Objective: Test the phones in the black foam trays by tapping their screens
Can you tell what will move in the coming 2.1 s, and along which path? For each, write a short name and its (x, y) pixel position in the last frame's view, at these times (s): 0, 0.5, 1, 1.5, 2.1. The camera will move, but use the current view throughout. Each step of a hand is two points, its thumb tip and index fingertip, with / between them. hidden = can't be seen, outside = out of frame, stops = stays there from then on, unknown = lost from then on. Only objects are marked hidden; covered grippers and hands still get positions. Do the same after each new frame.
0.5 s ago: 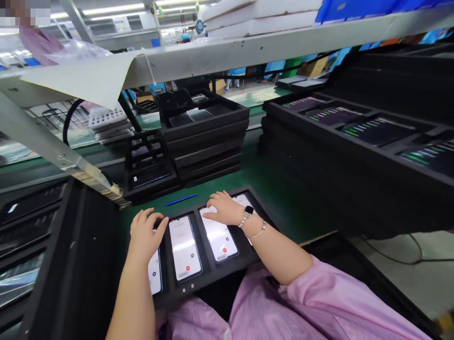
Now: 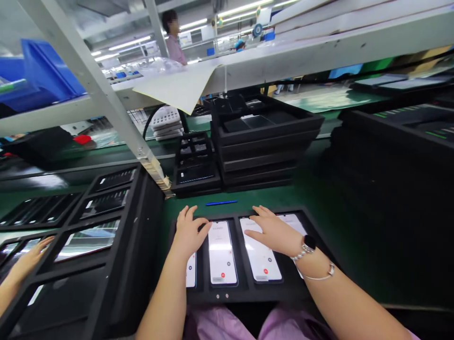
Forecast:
blue-edged smartphone: (221, 252) (221, 252) (221, 252) (221, 252) (207, 260)
left hand: (208, 223)/(208, 223) (213, 227)/(211, 223) (214, 226)/(211, 224) (217, 225)/(211, 221) (190, 263)/(173, 239)
right hand: (246, 230)/(250, 220) (248, 228)/(255, 221) (249, 228)/(254, 220) (250, 228)/(258, 221) (253, 219)/(259, 218)

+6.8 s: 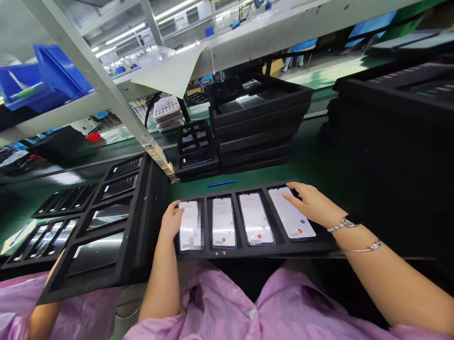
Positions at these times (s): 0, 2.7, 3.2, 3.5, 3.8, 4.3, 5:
blue-edged smartphone: (292, 212) hidden (315, 204) (311, 213) (298, 211) stops
left hand: (185, 206)/(181, 201) (193, 213)/(187, 204) (194, 232)/(184, 216) (206, 244)/(202, 234) (206, 242)/(204, 235) (238, 245)/(235, 232) (235, 241)/(230, 223)

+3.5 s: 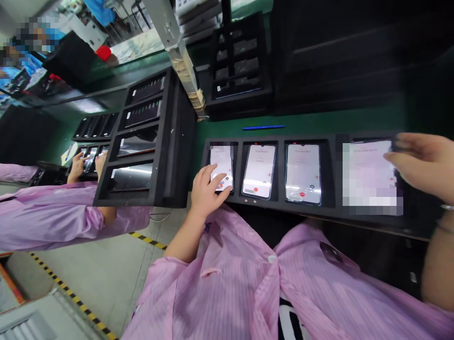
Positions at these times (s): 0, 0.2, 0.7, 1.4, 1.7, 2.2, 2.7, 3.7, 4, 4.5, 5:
blue-edged smartphone: (369, 174) (374, 165) stops
left hand: (230, 185)/(226, 176) (231, 184)/(229, 177) (266, 192)/(265, 179) (264, 188)/(263, 170) (264, 188)/(264, 169) (235, 185)/(235, 170) (223, 191)/(221, 183) (270, 160)/(283, 131) (264, 158)/(281, 132) (253, 181)/(251, 162) (253, 197)/(254, 186)
right hand: (371, 150)/(390, 145) (373, 178)/(366, 159) (344, 195)/(330, 183) (365, 150)/(356, 135) (439, 179)/(437, 160) (399, 200)/(388, 185) (312, 205)/(311, 187) (363, 207)/(365, 192) (373, 209)/(373, 194) (365, 207)/(373, 193) (320, 201)/(318, 190)

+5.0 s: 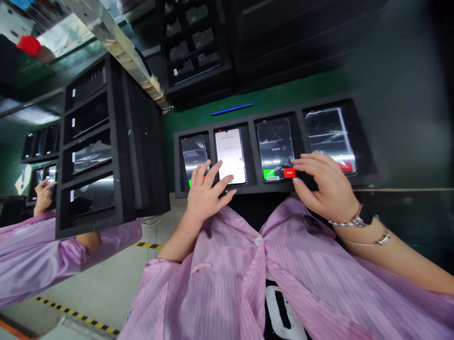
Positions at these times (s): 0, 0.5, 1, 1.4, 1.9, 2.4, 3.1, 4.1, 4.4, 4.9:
left hand: (232, 189)/(231, 179) (201, 193)/(194, 182) (204, 195)/(197, 180) (234, 196)/(226, 179) (233, 159)/(221, 138) (237, 228)/(227, 200) (233, 162)/(223, 146) (233, 176)/(217, 155) (234, 175)/(219, 154) (226, 161)/(231, 142)
right hand: (293, 180)/(289, 170) (270, 197)/(272, 174) (313, 189)/(333, 158) (304, 189)/(318, 157) (271, 155)/(281, 132) (329, 219)/(310, 186) (277, 156)/(286, 139) (267, 184)/(270, 160) (268, 182)/(269, 162) (270, 181)/(271, 165)

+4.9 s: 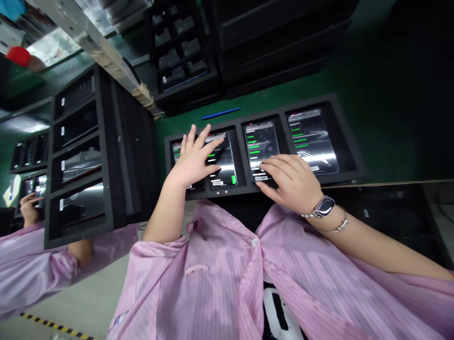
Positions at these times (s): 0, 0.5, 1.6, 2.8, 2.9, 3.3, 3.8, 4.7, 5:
left hand: (216, 165)/(220, 146) (169, 164)/(172, 164) (196, 176)/(176, 160) (207, 154)/(207, 150) (198, 157)/(198, 155) (223, 180)/(211, 165) (229, 189)/(224, 180) (227, 185)/(224, 178) (227, 185)/(224, 178)
right hand: (258, 182)/(258, 167) (259, 183)/(260, 170) (259, 183)/(261, 170) (262, 180)/(263, 170) (262, 180)/(263, 169) (260, 181)/(259, 165) (259, 182)/(261, 176) stops

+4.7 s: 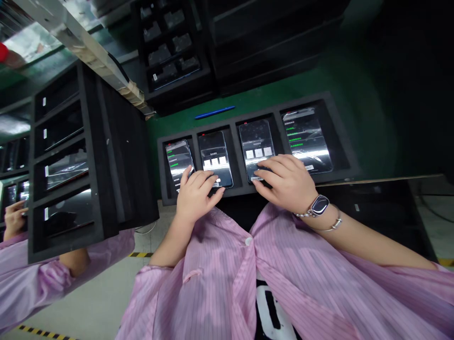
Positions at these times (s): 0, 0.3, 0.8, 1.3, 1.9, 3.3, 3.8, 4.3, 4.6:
left hand: (223, 187)/(219, 180) (223, 187)/(219, 180) (223, 187)/(218, 179) (222, 187)/(218, 176) (197, 184)/(182, 165) unknown
right hand: (255, 179)/(256, 175) (255, 180)/(256, 175) (255, 180)/(257, 175) (255, 180)/(256, 174) (293, 171)/(297, 155) (289, 155)/(291, 150) (285, 152)/(291, 146) (294, 160)/(294, 155) (297, 167)/(298, 161)

